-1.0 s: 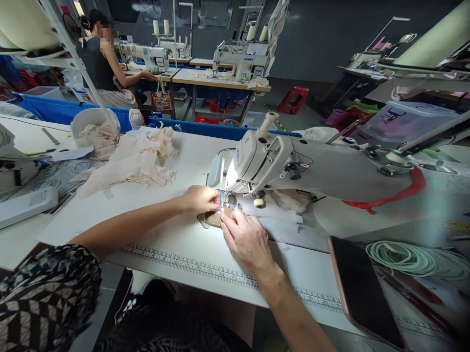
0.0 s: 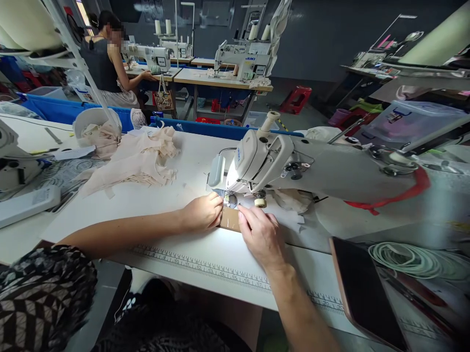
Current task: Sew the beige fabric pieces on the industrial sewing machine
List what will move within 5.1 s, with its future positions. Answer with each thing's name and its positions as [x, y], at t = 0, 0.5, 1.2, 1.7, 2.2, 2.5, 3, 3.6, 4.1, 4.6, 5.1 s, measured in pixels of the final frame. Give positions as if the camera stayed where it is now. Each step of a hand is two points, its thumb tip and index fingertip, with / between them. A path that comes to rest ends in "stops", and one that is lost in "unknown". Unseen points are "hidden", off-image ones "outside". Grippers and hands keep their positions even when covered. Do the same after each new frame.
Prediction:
sheer beige fabric piece: [219, 203] [222, 203] [220, 202] [208, 197] [202, 216] [185, 212] [146, 199] stops
sheer beige fabric piece: hidden hidden hidden hidden hidden hidden [132, 161] [147, 184] [177, 217] [184, 221] [184, 221]
left hand: [222, 213]/[217, 213] [222, 215]/[216, 212] [223, 210]/[218, 210] [202, 195]/[201, 202] [207, 211]/[201, 216] [190, 200]/[187, 207] [156, 181]/[162, 179] [154, 176]/[155, 178] [201, 202]/[200, 207] [215, 207]/[214, 208] [216, 207]/[214, 209]
right hand: [241, 212]/[234, 207] [245, 199]/[242, 209] [246, 199]/[244, 208] [230, 213]/[222, 216] [214, 212]/[218, 212] [218, 212]/[217, 206] [227, 212]/[223, 213] [224, 229]/[211, 223] [227, 226]/[212, 217] [232, 223]/[216, 215] [232, 219]/[222, 209]

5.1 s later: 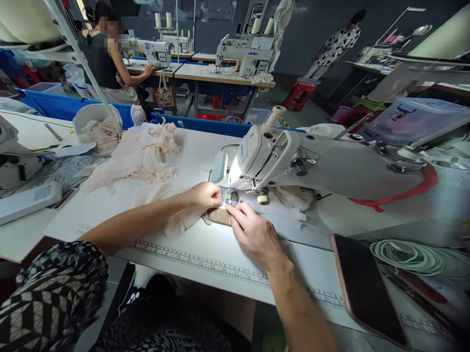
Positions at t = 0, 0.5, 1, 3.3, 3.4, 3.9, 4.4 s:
sheer beige fabric piece: [148, 194] [148, 194] [148, 194] [175, 222] [162, 245] [146, 283] hidden
sheer beige fabric piece: [185, 218] [184, 217] [182, 206] [191, 208] [183, 224] [188, 284] hidden
left hand: [217, 204]/[216, 206] [221, 202]/[218, 204] [216, 218]/[216, 216] [196, 191]/[192, 192] [180, 207]/[172, 209] [129, 270]/[119, 276] unknown
right hand: [234, 216]/[223, 206] [232, 218]/[223, 211] [240, 213]/[229, 204] [177, 257]/[184, 215] [172, 275]/[173, 242] unknown

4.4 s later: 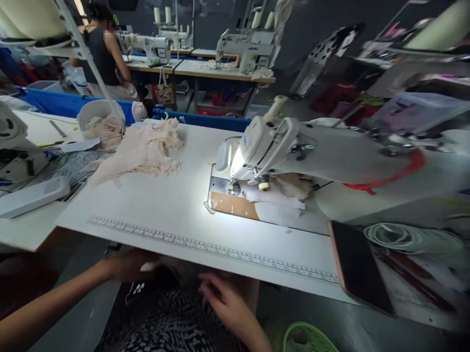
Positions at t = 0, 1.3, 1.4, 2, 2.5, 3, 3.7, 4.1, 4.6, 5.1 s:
sheer beige fabric piece: hidden hidden hidden [138, 152] [139, 153] [185, 192] [176, 197] [188, 203] stops
right hand: [204, 282]/[198, 279] [284, 205]/[283, 207] [286, 204]/[284, 206] [272, 194]/[270, 190] [282, 193]/[277, 189] [225, 205]/[221, 201] [226, 205]/[223, 197] [227, 204]/[224, 200] [237, 205]/[231, 199] [236, 206]/[228, 206]

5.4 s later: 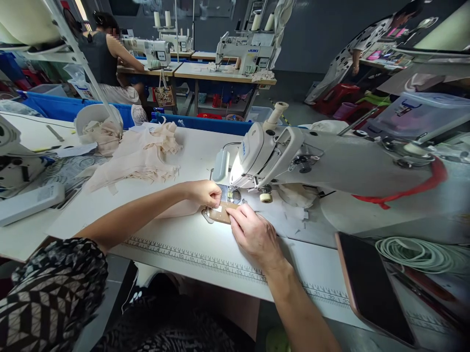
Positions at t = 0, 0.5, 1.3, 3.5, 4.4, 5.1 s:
sheer beige fabric piece: [184, 208] [184, 206] [188, 199] [190, 198] [159, 210] [147, 198]
left hand: [216, 207]/[214, 205] [216, 207]/[215, 206] [210, 219]/[216, 219] [213, 193]/[215, 194] [181, 196]/[178, 201] [163, 168]/[164, 174]
right hand: [233, 215]/[226, 214] [230, 217]/[222, 211] [223, 218]/[218, 211] [252, 200]/[249, 206] [225, 207]/[227, 214] [236, 209]/[236, 215]

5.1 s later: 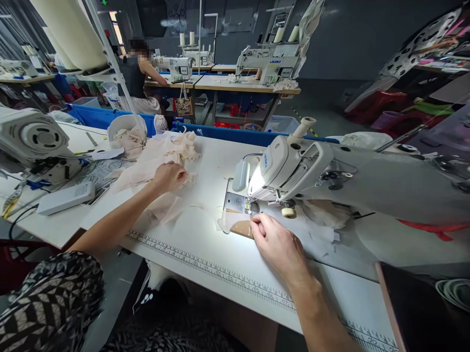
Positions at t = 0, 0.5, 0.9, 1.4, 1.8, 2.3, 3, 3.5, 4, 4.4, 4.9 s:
sheer beige fabric piece: [151, 166] [155, 166] [185, 219] [200, 229] [201, 225] [200, 225] [199, 218] [196, 212] [198, 209] stops
left hand: [180, 175]/[181, 181] [174, 161]/[178, 162] [201, 205]/[197, 210] [231, 212]/[230, 216] [232, 213]/[230, 215] [233, 214]/[231, 216] [234, 221]/[235, 223] [234, 227]/[232, 224] [240, 224]/[236, 222] [239, 224]/[236, 221] [239, 219]/[236, 218]
right hand: [253, 222]/[253, 228] [260, 223]/[254, 225] [253, 233]/[236, 224] [244, 237]/[228, 224] [255, 233]/[239, 223] [255, 229]/[243, 223] [248, 231]/[239, 224] [267, 226]/[253, 215] [271, 225]/[256, 216] [265, 211]/[260, 218] [270, 206]/[271, 226]

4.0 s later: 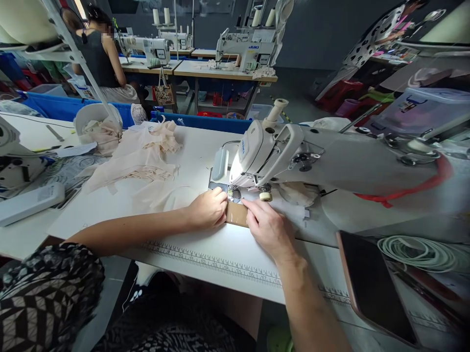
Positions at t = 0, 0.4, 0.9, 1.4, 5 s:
left hand: [224, 211]/[220, 209] [223, 211]/[221, 209] [223, 207]/[220, 206] [211, 183]/[214, 183] unknown
right hand: [251, 209]/[238, 202] [246, 196]/[242, 203] [250, 191]/[251, 210] [243, 204]/[236, 203] [332, 269]/[369, 269]

